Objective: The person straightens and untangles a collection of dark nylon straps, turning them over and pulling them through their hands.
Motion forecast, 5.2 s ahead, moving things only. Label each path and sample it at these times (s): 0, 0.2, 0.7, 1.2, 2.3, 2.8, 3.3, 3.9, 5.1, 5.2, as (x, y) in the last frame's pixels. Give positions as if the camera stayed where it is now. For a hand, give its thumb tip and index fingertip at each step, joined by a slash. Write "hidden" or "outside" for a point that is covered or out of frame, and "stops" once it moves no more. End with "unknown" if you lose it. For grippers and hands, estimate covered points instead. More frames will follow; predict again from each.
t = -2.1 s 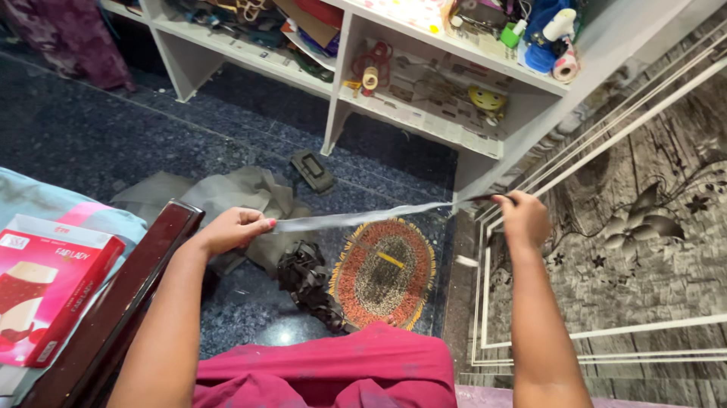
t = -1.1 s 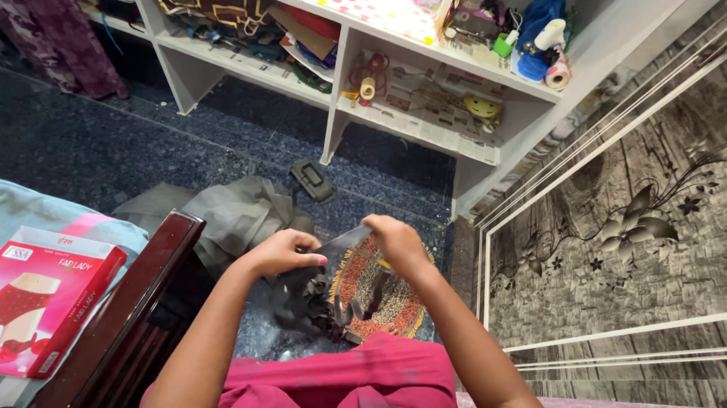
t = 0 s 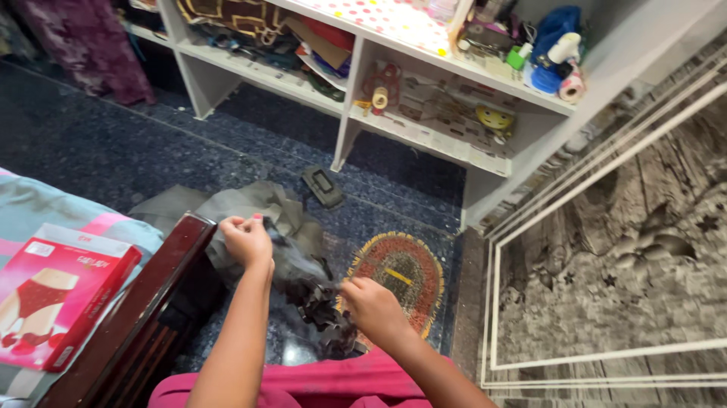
long dark grey strap: (298, 263) (316, 254) (355, 253) (342, 244) (346, 243) (330, 249) (343, 239) (341, 234) (363, 233) (367, 227)
left hand: (259, 215)/(243, 221) (264, 222)/(249, 223) (292, 272)/(297, 260) (277, 230)/(279, 232) (329, 224)/(324, 224) (289, 248)/(290, 235) (294, 236)/(299, 228) (286, 215)/(288, 231) (285, 273)/(290, 278) (286, 269)/(291, 270)
right hand: (344, 298)/(343, 292) (372, 286)/(367, 282) (426, 246)/(416, 231) (406, 261)/(403, 249) (369, 260)/(359, 248) (368, 262)/(371, 262) (392, 248)/(397, 247) (396, 270)/(387, 266) (455, 220)/(460, 221) (455, 218)/(454, 219)

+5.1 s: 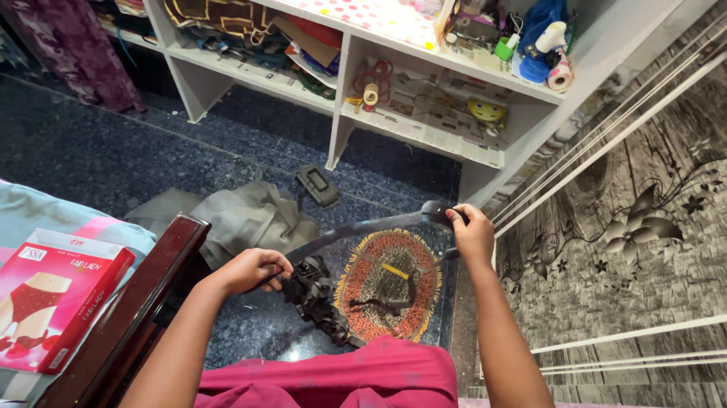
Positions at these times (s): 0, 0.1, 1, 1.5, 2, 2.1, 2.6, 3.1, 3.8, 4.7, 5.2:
long dark grey strap: (358, 228) (362, 221) (311, 249) (338, 230) (310, 250) (309, 255) (288, 247) (321, 242) (282, 239) (292, 210) (257, 119)
tangled bundle of dark straps: (315, 297) (315, 297) (315, 297) (315, 297) (315, 297) (315, 297) (315, 297) (315, 297) (315, 297) (334, 296) (320, 288)
left hand: (281, 269)/(287, 274) (282, 265)/(287, 266) (246, 176)/(257, 161) (315, 287)/(320, 280) (312, 249)/(327, 256) (315, 243)/(325, 253) (268, 195)/(281, 181) (311, 276)/(307, 268) (273, 224)/(301, 244) (269, 196)/(306, 191) (257, 144)/(256, 100)
right hand: (449, 211)/(454, 212) (449, 210)/(449, 211) (370, 291)/(372, 300) (397, 174)/(375, 176) (328, 269)/(321, 226) (314, 270)/(307, 247) (310, 307)/(310, 310) (344, 229)/(345, 228) (332, 257)/(324, 266) (329, 248)/(322, 254) (330, 295)/(332, 290)

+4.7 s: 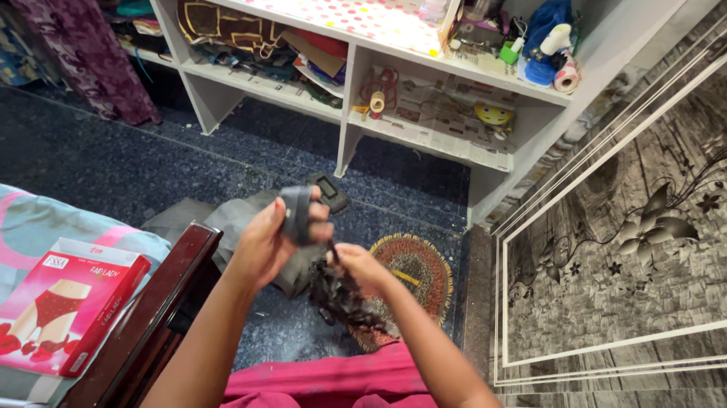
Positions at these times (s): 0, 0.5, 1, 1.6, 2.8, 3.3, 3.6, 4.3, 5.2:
long dark grey strap: (299, 214) (264, 126) (176, 202) (175, 231) (317, 257) (310, 261) (308, 266) (324, 273) (323, 262)
tangled bundle of dark straps: (340, 297) (326, 291) (378, 324) (413, 302) (329, 301) (327, 312) (333, 309) (325, 309) (343, 298)
left hand: (276, 200)/(313, 195) (264, 150)/(262, 108) (191, 217)/(187, 191) (135, 208)/(121, 217) (341, 286)/(322, 260) (326, 283)/(316, 264) (322, 290)/(302, 268) (333, 297)/(323, 283) (331, 286)/(322, 267)
right hand: (336, 252)/(329, 258) (337, 299)/(339, 295) (414, 296)/(406, 292) (400, 298)/(410, 287) (355, 275)/(354, 273) (340, 284)/(336, 285) (351, 277)/(348, 276) (346, 272)/(339, 276) (353, 274)/(351, 268)

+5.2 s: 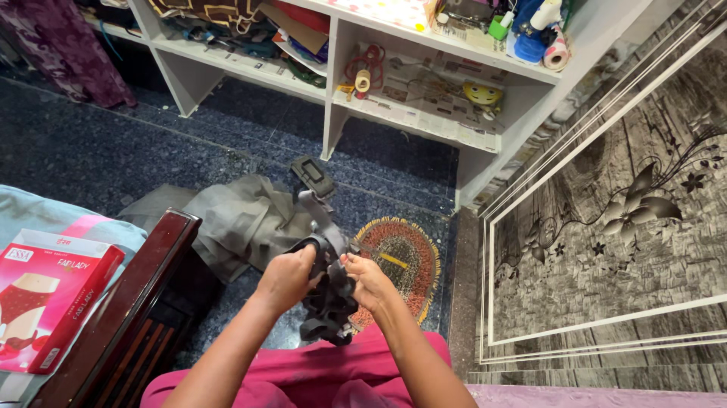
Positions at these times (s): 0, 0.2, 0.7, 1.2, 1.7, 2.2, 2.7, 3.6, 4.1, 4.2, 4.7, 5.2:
long dark grey strap: (311, 252) (303, 243) (321, 254) (317, 262) (286, 246) (89, 159) (269, 206) (339, 219) (340, 205) (348, 213) (268, 303) (274, 275)
tangled bundle of dark straps: (331, 289) (323, 292) (339, 291) (335, 303) (356, 281) (341, 277) (346, 270) stops
left hand: (319, 276)/(310, 257) (320, 265)/(309, 246) (319, 271)/(322, 264) (317, 277)/(320, 271) (303, 270)/(292, 255) (142, 165)/(110, 160) (287, 228)/(266, 206) (257, 266)/(224, 258) (220, 222)/(215, 234) (206, 221)/(212, 233) (249, 285)/(232, 290) (268, 253)/(255, 278)
right hand: (342, 262)/(341, 256) (342, 270)/(341, 264) (341, 256)/(347, 243) (328, 249)/(333, 240) (387, 241)/(396, 236) (410, 256)/(420, 252) (332, 223)/(327, 204) (463, 165)/(463, 165) (480, 160)/(482, 172) (493, 163)/(492, 173) (514, 123)/(507, 128) (279, 288)/(273, 265)

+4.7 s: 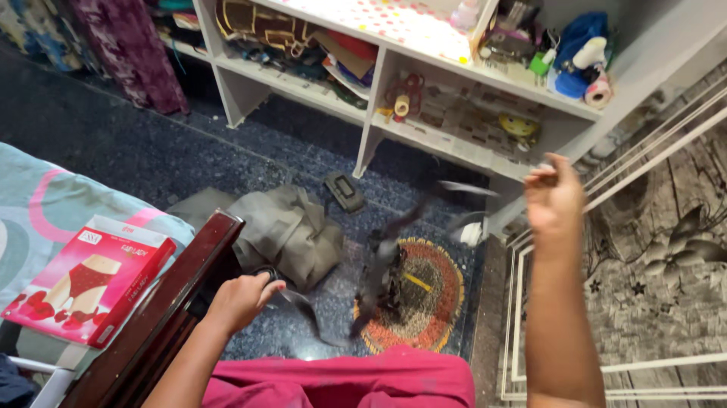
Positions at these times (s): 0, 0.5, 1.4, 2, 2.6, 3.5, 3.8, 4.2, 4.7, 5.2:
long dark grey strap: (298, 304) (308, 277) (311, 243) (279, 194) (280, 223) (296, 233) (284, 210) (275, 196) (258, 192) (331, 229)
left hand: (283, 284)/(265, 288) (306, 254)/(290, 278) (252, 216)/(336, 233) (213, 182)/(286, 167) (306, 253)/(292, 219) (278, 221)/(321, 228) (268, 202)/(303, 192) (266, 197)/(288, 175) (236, 189)/(269, 163) (330, 217)/(355, 212)
right hand: (556, 154)/(549, 158) (310, 291)/(306, 268) (315, 267)/(308, 272) (326, 260)/(315, 268) (373, 233)/(373, 240) (314, 275)/(317, 283) (312, 284)/(303, 283) (312, 293)/(318, 289) (323, 273)/(314, 268) (335, 202)/(305, 209)

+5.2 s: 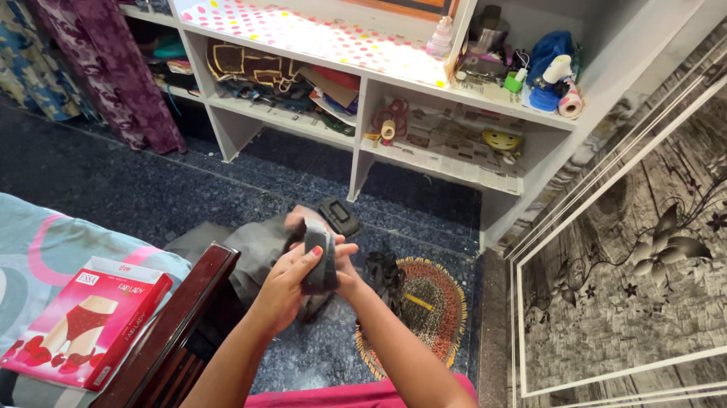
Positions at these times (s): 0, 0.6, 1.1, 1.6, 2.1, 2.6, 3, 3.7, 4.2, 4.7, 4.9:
long dark grey strap: (319, 258) (254, 216) (289, 269) (313, 300) (268, 243) (254, 248) (279, 268) (311, 300) (313, 290) (309, 292) (329, 307)
left hand: (314, 246)/(338, 240) (266, 219)/(267, 200) (314, 295)/(289, 279) (308, 308)/(338, 303) (247, 256)/(281, 219) (191, 243)/(260, 219) (315, 304)/(297, 254) (310, 297)/(322, 302) (290, 277)/(331, 284) (288, 270)/(328, 299) (305, 295)/(344, 312)
right hand: (323, 231)/(294, 240) (335, 327)/(337, 340) (364, 255)/(363, 245) (313, 271)/(311, 277) (305, 318)/(290, 326) (333, 321)/(331, 328) (364, 271)/(356, 284) (337, 283)/(324, 285) (369, 275)/(368, 271) (365, 311)/(366, 315) (359, 253)/(363, 245)

